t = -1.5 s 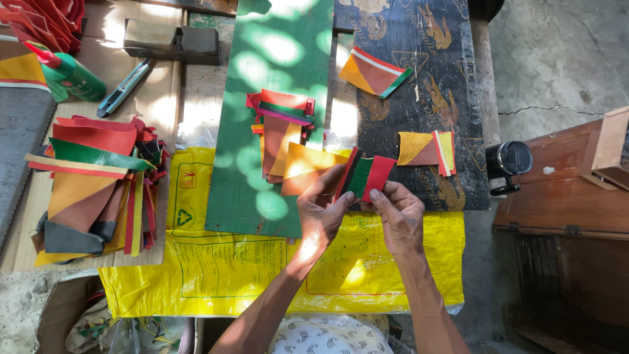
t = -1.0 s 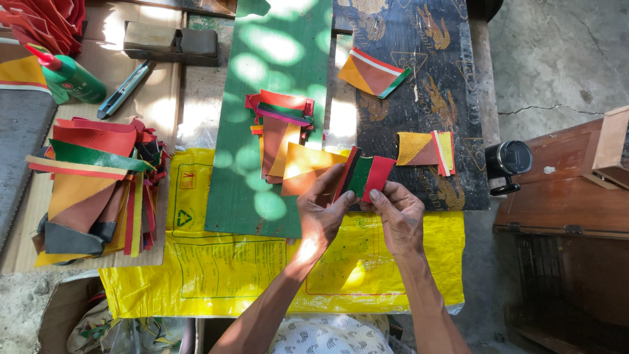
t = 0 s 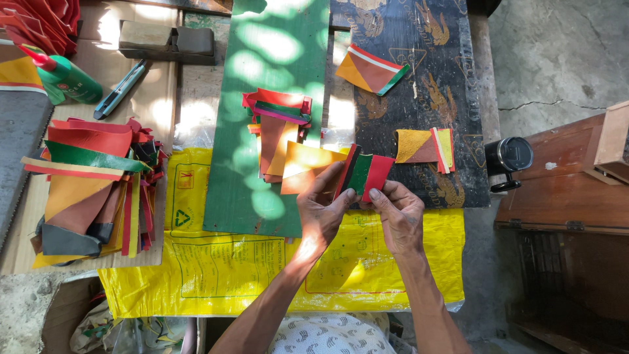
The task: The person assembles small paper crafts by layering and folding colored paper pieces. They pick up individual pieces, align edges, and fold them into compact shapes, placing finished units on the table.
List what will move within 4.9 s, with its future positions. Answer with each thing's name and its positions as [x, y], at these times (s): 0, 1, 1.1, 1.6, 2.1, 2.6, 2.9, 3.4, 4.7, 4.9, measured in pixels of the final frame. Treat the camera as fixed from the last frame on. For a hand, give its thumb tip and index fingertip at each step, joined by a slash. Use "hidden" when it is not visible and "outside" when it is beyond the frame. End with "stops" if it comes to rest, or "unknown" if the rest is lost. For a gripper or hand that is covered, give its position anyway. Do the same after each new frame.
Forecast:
orange-brown patchwork piece with black, green and red bands: [335, 172] [336, 171] [335, 171] [335, 172] [335, 171] [335, 171] [333, 173] [333, 173] [339, 179] [345, 187]
left hand: [352, 193]/[339, 164] [354, 192]/[340, 162] [352, 192]/[341, 162] [355, 190]/[337, 160] [357, 192]/[340, 163] [355, 192]/[340, 164] [355, 187]/[340, 164] [355, 188]/[339, 165] [355, 192]/[350, 170] [331, 251]/[331, 207]
right hand: [375, 191]/[372, 184] [374, 192]/[373, 181] [372, 193]/[377, 176] [367, 194]/[375, 170] [366, 197]/[375, 170] [365, 197]/[375, 170] [366, 195]/[375, 173] [364, 196]/[373, 173] [369, 194]/[380, 178] [381, 196]/[390, 177]

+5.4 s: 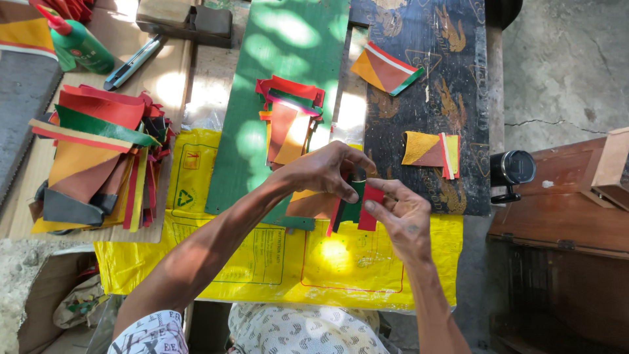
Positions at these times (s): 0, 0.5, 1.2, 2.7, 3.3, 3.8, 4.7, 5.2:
orange-brown patchwork piece with black, green and red bands: [335, 204] [333, 204] [334, 206] [339, 213] [357, 202] [352, 204] [316, 128] [295, 129]
left hand: [354, 203]/[373, 174] [354, 202]/[371, 175] [355, 194]/[368, 172] [358, 196]/[364, 168] [349, 203]/[355, 173] [351, 181]/[354, 184] [312, 102]/[311, 112] [300, 111]/[281, 74]
right hand: [366, 207]/[371, 183] [371, 202]/[374, 185] [374, 196]/[379, 183] [380, 188]/[374, 183] [384, 167]/[374, 168] [367, 177]/[364, 175] [417, 152]/[415, 136] [463, 213]/[467, 206]

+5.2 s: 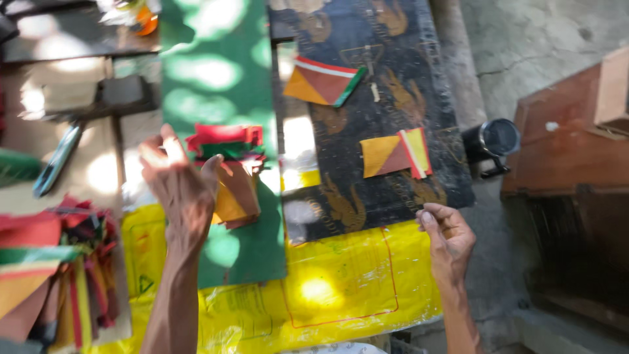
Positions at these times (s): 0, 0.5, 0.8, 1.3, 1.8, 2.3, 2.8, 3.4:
orange-brown patchwork piece with cream stripe: [393, 154] [399, 152] [401, 151] [351, 157] [311, 194] [288, 209] [278, 205] [280, 205]
red rectangular strip: hidden hidden [424, 166] [420, 151] [381, 198] [324, 210] [326, 213] [331, 211]
left hand: [214, 160]/[173, 133] [389, 172]/[397, 146] [403, 158]/[410, 138] [339, 163]/[346, 138] [294, 195]/[292, 178] [289, 251]/[297, 229] [295, 239]/[285, 207] [299, 242]/[287, 208]
right hand: [423, 212]/[426, 203] [447, 173]/[452, 145] [450, 176]/[458, 147] [417, 167]/[428, 162] [392, 210]/[391, 200] [329, 222]/[326, 213] [330, 225]/[327, 220] [333, 225]/[332, 219]

